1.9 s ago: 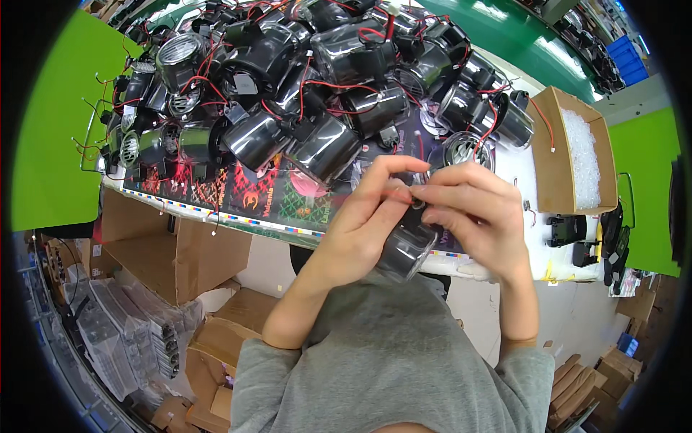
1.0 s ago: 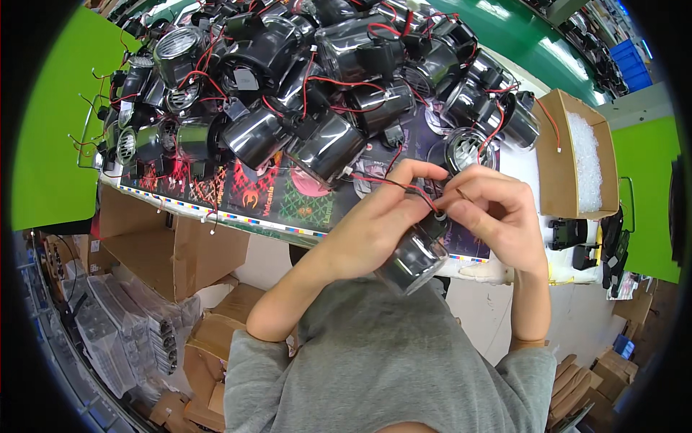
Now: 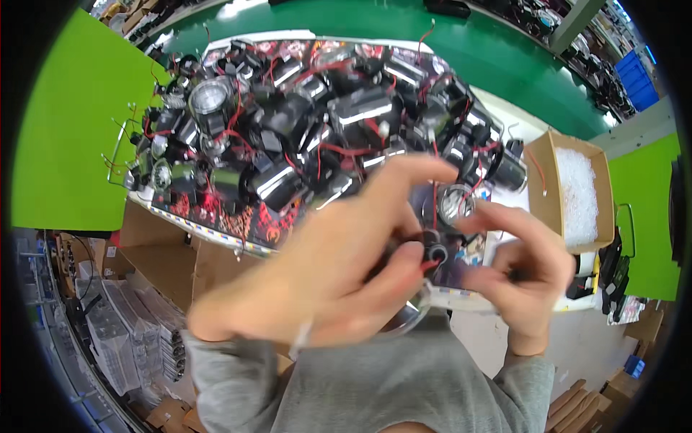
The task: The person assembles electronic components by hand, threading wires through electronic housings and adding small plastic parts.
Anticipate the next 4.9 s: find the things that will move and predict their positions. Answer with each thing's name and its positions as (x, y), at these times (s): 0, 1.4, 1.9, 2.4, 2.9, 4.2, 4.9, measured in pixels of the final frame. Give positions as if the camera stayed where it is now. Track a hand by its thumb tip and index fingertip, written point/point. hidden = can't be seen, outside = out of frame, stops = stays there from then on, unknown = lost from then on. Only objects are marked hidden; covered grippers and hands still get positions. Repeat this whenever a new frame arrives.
black cylindrical housing with red wire: (404, 298) (307, 14) stops
black housing with silver grille and red wire: (456, 204) (456, 204) (456, 204) (456, 204) (456, 204) (477, 230) (478, 260)
thin metal pick tool: hidden hidden (564, 194) (586, 199) (582, 214) hidden (554, 224)
left hand: (404, 238)/(427, 181) (464, 268)/(482, 245) (407, 258)/(415, 247) (467, 259)/(478, 244) (462, 264)/(481, 235) (486, 255)/(490, 248) (479, 246)/(491, 225)
right hand: (469, 268)/(482, 209) (536, 244)/(542, 232) (560, 199)/(562, 194) (576, 197)/(578, 198) (566, 217)/(564, 209) (528, 255)/(537, 244) (537, 221)/(539, 205)

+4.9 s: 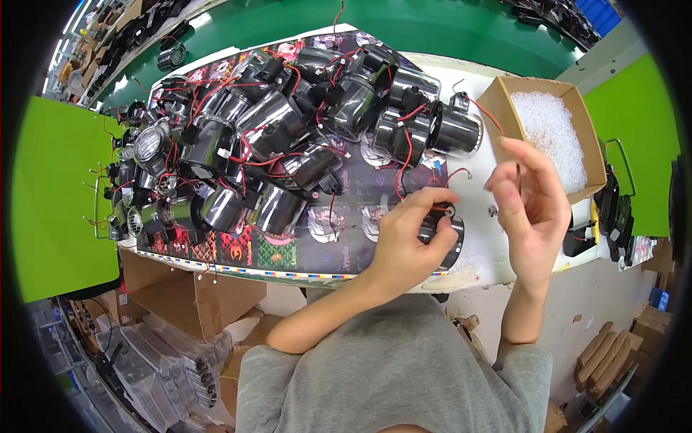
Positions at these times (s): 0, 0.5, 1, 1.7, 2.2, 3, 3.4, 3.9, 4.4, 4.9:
black housing with silver grille and red wire: (442, 236) (441, 237) (443, 234) (443, 230) (438, 231) (423, 223) (420, 223) (427, 227) (424, 218) (425, 215)
thin metal pick tool: (519, 180) (471, 215) hidden hidden hidden hidden hidden (549, 150) (564, 152) (550, 186)
small translucent plastic part: hidden hidden hidden hidden hidden hidden hidden hidden (528, 169) (503, 179)
left hand: (442, 219)/(450, 195) (443, 220)/(444, 194) (442, 218)/(442, 194) (443, 222)/(442, 196) (442, 227)/(442, 198) (423, 225)/(428, 189) (442, 199)/(441, 180) (455, 217)/(466, 202) (462, 198)/(468, 183) (469, 194)/(467, 184)
right hand: (496, 180)/(495, 161) (456, 215)/(449, 199) (457, 215)/(458, 195) (462, 240)/(456, 205) (460, 237)/(458, 206) (551, 181)/(550, 171) (545, 149)/(547, 147) (546, 152)/(548, 151) (529, 166)/(536, 160) (507, 188)/(518, 176)

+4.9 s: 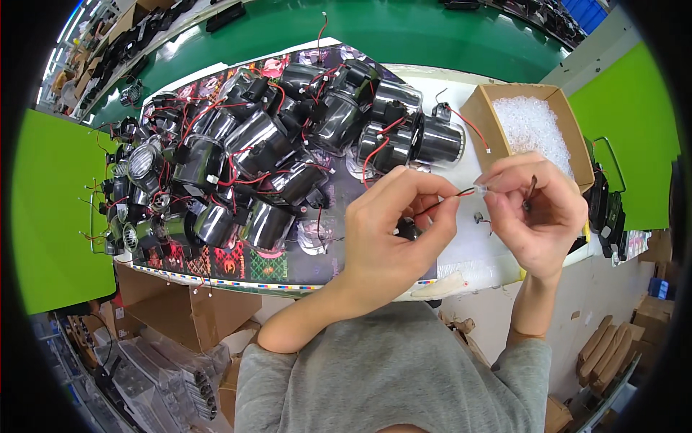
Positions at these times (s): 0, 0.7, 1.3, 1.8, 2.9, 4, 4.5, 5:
black housing with silver grille and red wire: (409, 226) (408, 228) (408, 229) (409, 219) (419, 238) stops
thin metal pick tool: (530, 193) (513, 210) (511, 195) (474, 230) hidden hidden hidden hidden
left hand: (450, 204)/(447, 195) (436, 201)/(448, 194) (447, 207)/(442, 195) (402, 261)/(392, 247) (412, 225)/(418, 198) (405, 232)/(413, 188) stops
right hand: (487, 197)/(497, 185) (489, 204)/(480, 180) (475, 204)/(476, 180) (461, 220)/(460, 203) (442, 223)/(426, 202) (436, 237)/(428, 209) (431, 243)/(421, 213) (436, 234)/(424, 210)

